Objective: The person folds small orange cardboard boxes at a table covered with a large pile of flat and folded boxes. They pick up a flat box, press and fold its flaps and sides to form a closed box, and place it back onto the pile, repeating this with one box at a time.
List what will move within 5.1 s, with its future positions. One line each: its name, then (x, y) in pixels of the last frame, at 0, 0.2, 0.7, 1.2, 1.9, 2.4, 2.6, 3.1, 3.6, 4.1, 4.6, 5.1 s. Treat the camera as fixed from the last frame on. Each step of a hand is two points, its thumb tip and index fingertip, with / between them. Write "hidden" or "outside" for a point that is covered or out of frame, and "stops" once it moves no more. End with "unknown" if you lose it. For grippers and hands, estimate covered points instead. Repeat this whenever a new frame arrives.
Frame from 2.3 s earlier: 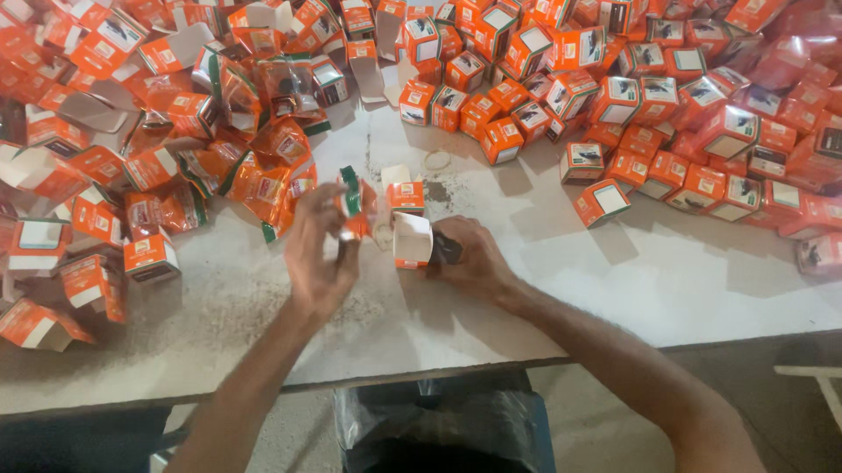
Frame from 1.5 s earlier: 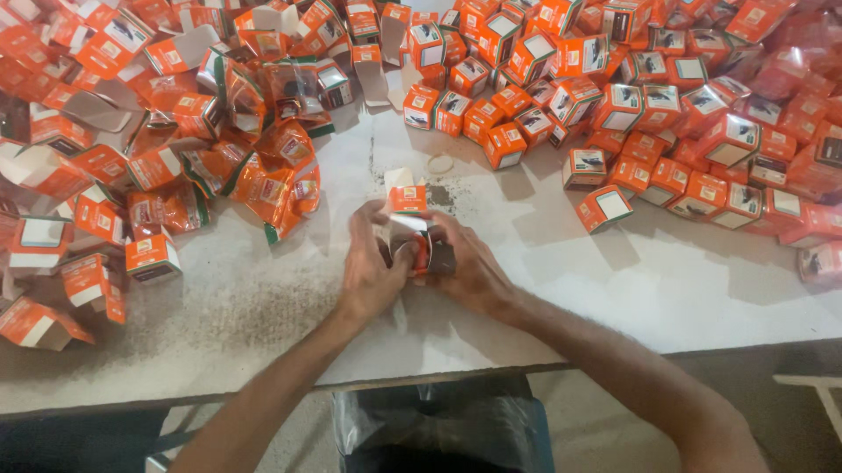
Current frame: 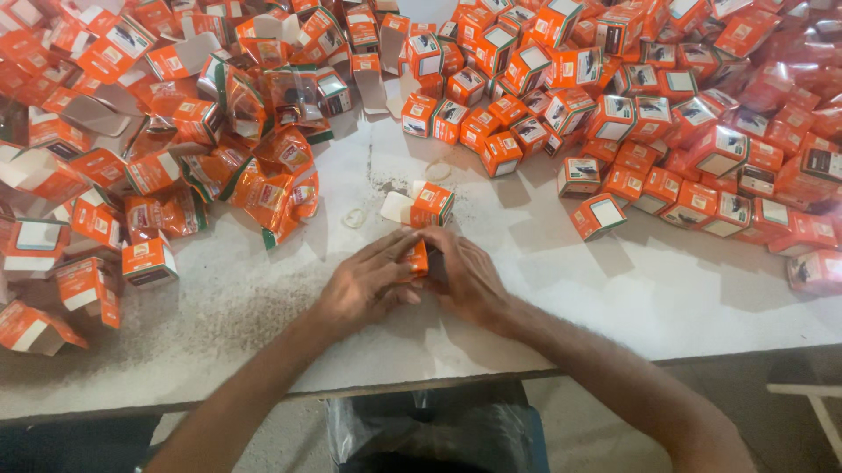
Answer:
small orange cardboard box: (417, 259) (417, 259) (447, 210) hidden hidden hidden hidden hidden hidden hidden hidden hidden
small orange cardboard box: (429, 205) (429, 205) (429, 205) (429, 228) (421, 247) (421, 248) (419, 245) (411, 243) (417, 251) (424, 250) (519, 98) (537, 71)
orange plastic packet: (303, 198) (303, 198) (303, 198) (294, 192) (364, 241) (413, 250) (414, 248) (412, 244) hidden hidden hidden hidden
left hand: (413, 286)/(405, 271) (409, 279)/(408, 266) (392, 271)/(385, 246) (313, 213)/(282, 172) (369, 259)/(361, 245) (417, 269)/(416, 241) (412, 244)/(406, 225) (407, 247)/(416, 226) (399, 248)/(414, 228) (407, 260)/(410, 250) (380, 142)/(374, 121) (381, 117)/(377, 94)
right hand: (418, 284)/(424, 233) (415, 282)/(425, 222) (445, 231)/(468, 184) (430, 246)/(445, 209) (421, 277)/(422, 242) (416, 279)/(413, 239) (416, 280)/(419, 239) (423, 274)/(421, 235) (422, 272)/(429, 241) (421, 273)/(441, 233) (462, 185)/(524, 128) (432, 230)/(452, 169)

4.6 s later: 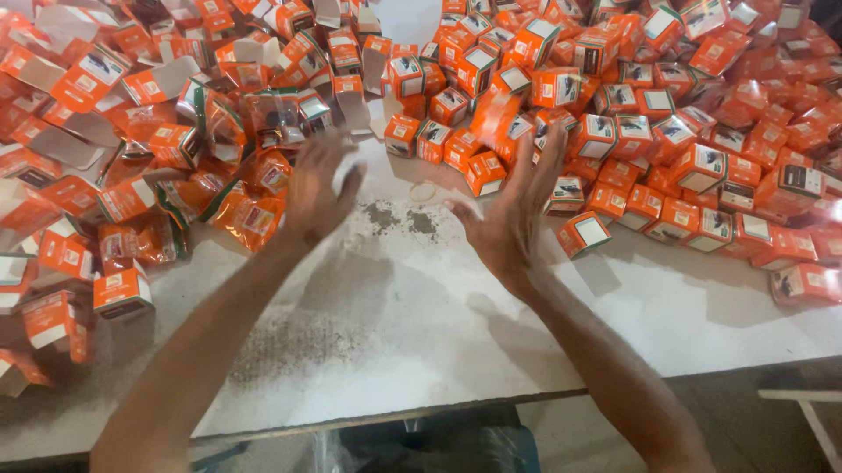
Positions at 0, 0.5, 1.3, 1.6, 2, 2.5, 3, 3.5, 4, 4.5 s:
small orange cardboard box: (499, 121) (515, 94) (515, 94) (515, 94) (515, 94) (515, 94) (515, 94) (515, 94) (515, 94) hidden
small orange cardboard box: (349, 93) (347, 97) (388, 262) (401, 266) (393, 264) (392, 263) (388, 265) (391, 271) (401, 272) hidden
orange plastic packet: (249, 217) (249, 217) (290, 237) (351, 267) (388, 269) (388, 272) (385, 270) hidden hidden hidden
left hand: (363, 165)/(356, 144) (365, 138)/(360, 115) (304, 264)/(294, 241) (356, 272)/(354, 260) (387, 288)/(393, 255) (389, 263)/(363, 229) (370, 271)/(390, 252) (371, 283)/(392, 258) (396, 303)/(387, 290) (420, 97)/(406, 70)
right hand: (446, 206)/(504, 150) (418, 251)/(435, 190) (397, 293)/(399, 244) (404, 295)/(403, 257) (403, 291)/(401, 249) (400, 297)/(400, 241) (401, 293)/(391, 258) (396, 294)/(411, 258) (406, 295)/(404, 249) (425, 231)/(455, 171)

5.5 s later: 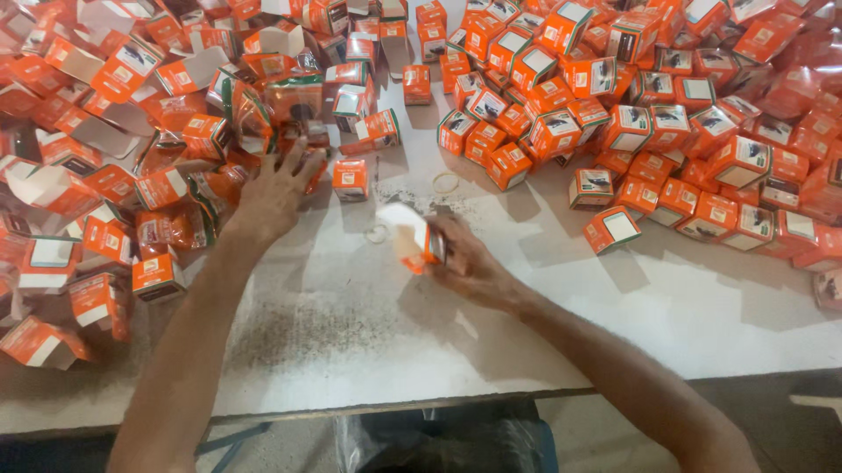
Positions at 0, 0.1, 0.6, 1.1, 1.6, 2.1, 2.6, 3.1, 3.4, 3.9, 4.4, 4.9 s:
small orange cardboard box: (417, 243) (411, 254) (421, 263) (419, 257) (412, 255) (412, 260) (416, 259) (448, 200) hidden hidden hidden hidden
orange plastic packet: (308, 171) (307, 172) (404, 282) (416, 257) (412, 255) hidden hidden hidden hidden hidden hidden hidden
small orange cardboard box: (350, 179) (350, 179) (350, 179) (350, 179) (350, 179) (350, 179) (350, 179) (350, 179) (425, 223) (417, 147) hidden hidden
small orange cardboard box: (351, 101) (351, 101) (351, 101) (351, 101) (351, 101) (351, 101) (351, 101) (351, 101) (351, 101) (374, 113) (435, 230) (424, 251)
orange plastic packet: (297, 100) (297, 100) (297, 100) (297, 100) (297, 100) (297, 100) (297, 100) (297, 100) (297, 100) (297, 100) (316, 103) (350, 170)
small orange cardboard box: (376, 129) (376, 129) (376, 129) (376, 129) (376, 129) (376, 129) (376, 129) (376, 129) (376, 129) (378, 137) (380, 145) (413, 170)
left hand: (302, 193)/(318, 149) (302, 196)/(312, 153) (391, 295)/(397, 272) (417, 265)/(419, 246) (416, 249)/(407, 238) (410, 249)/(412, 240) (408, 276)/(413, 255) (396, 248)/(387, 213) (413, 235)/(415, 198) (401, 172)/(405, 141) (357, 140)/(344, 117) (359, 187)/(344, 175)
right hand: (427, 270)/(420, 225) (421, 281)/(419, 237) (427, 288)/(422, 249) (417, 286)/(418, 248) (424, 282)/(423, 239) (425, 282)/(423, 248) (428, 281)/(441, 244) (443, 223)/(474, 166) (435, 249)/(438, 189) (458, 207)/(486, 154) (452, 246)/(444, 215) (430, 280)/(428, 223)

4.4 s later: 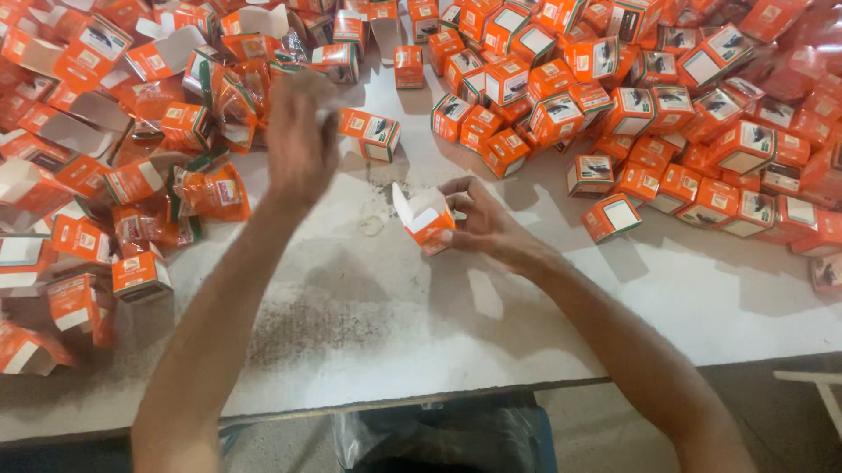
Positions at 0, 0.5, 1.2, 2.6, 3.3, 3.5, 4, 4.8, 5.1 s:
small orange cardboard box: (429, 221) (418, 243) (416, 242) (414, 249) (424, 250) (423, 251) (426, 220) hidden hidden
orange plastic packet: (300, 89) (337, 160) (419, 247) (409, 245) hidden hidden hidden hidden hidden
small orange cardboard box: (370, 131) (404, 158) (374, 161) (374, 161) (374, 161) (374, 161) (374, 161) (409, 224) (420, 228)
orange plastic packet: (293, 127) (293, 127) (293, 127) (293, 127) (293, 127) (293, 127) (293, 127) (293, 101) (367, 170)
left hand: (345, 126)/(331, 103) (348, 176)/(332, 164) (421, 267)/(420, 242) (394, 232)/(402, 233) (413, 268)/(416, 241) (413, 260)/(415, 246) (398, 252)/(394, 222) (328, 107)/(306, 91) (363, 186)/(362, 172)
right hand: (446, 236)/(437, 203) (424, 270)/(421, 212) (431, 274)/(418, 231) (430, 270)/(417, 230) (432, 269)/(436, 233) (430, 269)/(436, 235) (433, 228)/(449, 175) (420, 251)/(423, 207) (425, 259)/(426, 222)

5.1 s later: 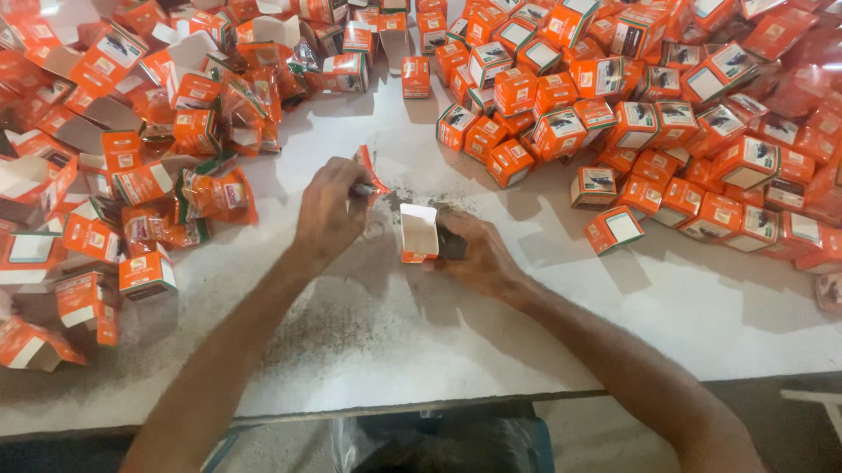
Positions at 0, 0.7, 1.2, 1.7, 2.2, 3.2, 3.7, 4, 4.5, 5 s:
orange plastic packet: (370, 179) (416, 246) (403, 246) hidden hidden hidden hidden hidden hidden hidden
small orange cardboard box: (416, 76) (416, 76) (416, 76) (416, 76) (416, 76) (430, 172) (418, 226) (415, 237) (440, 237) (431, 233)
orange plastic packet: hidden hidden hidden hidden (334, 87) (334, 87) (302, 88) (350, 147) (422, 234) (427, 237)
left hand: (366, 194)/(366, 180) (420, 248)/(421, 235) (408, 239)/(403, 228) (400, 239)/(407, 220) (414, 266)/(412, 249) (418, 198)/(440, 166) (337, 85)/(306, 34) (367, 174)/(362, 119) (404, 242)/(410, 220) (431, 237)/(424, 221)
right hand: (426, 267)/(427, 230) (419, 274)/(416, 235) (418, 269)/(414, 231) (419, 268)/(427, 242) (423, 268)/(436, 226) (476, 195)/(458, 189) (423, 244)/(427, 203) (422, 258)/(419, 211) (426, 261)/(427, 228) (431, 255)/(421, 206)

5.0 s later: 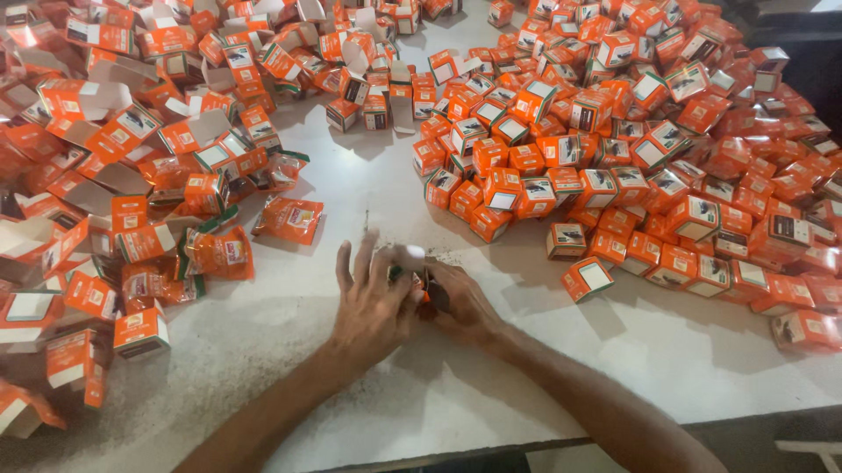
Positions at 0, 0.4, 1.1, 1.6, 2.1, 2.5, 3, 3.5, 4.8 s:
small orange cardboard box: (417, 286) (404, 279) (403, 285) (411, 290) (405, 291) (532, 125) hidden hidden hidden
orange plastic packet: (289, 219) (289, 219) (289, 219) (289, 219) (289, 219) (289, 219) (289, 219) (350, 247) (394, 291)
small orange cardboard box: (189, 134) (189, 134) (189, 134) (189, 134) (189, 134) (189, 135) (429, 269) (402, 290) (400, 289)
left hand: (417, 290)/(411, 275) (401, 277)/(386, 252) (399, 275)/(399, 274) (407, 305)/(407, 283) (400, 327)/(401, 297) (240, 159)/(201, 117) (379, 294)/(395, 246) (346, 270)/(349, 239) (406, 293)/(384, 259)
right hand: (418, 308)/(407, 262) (416, 307)/(422, 256) (411, 311)/(409, 285) (415, 308)/(428, 274) (418, 308)/(411, 260) (421, 276)/(443, 222) (431, 286)/(433, 250) (411, 318)/(408, 285) (403, 316)/(405, 273)

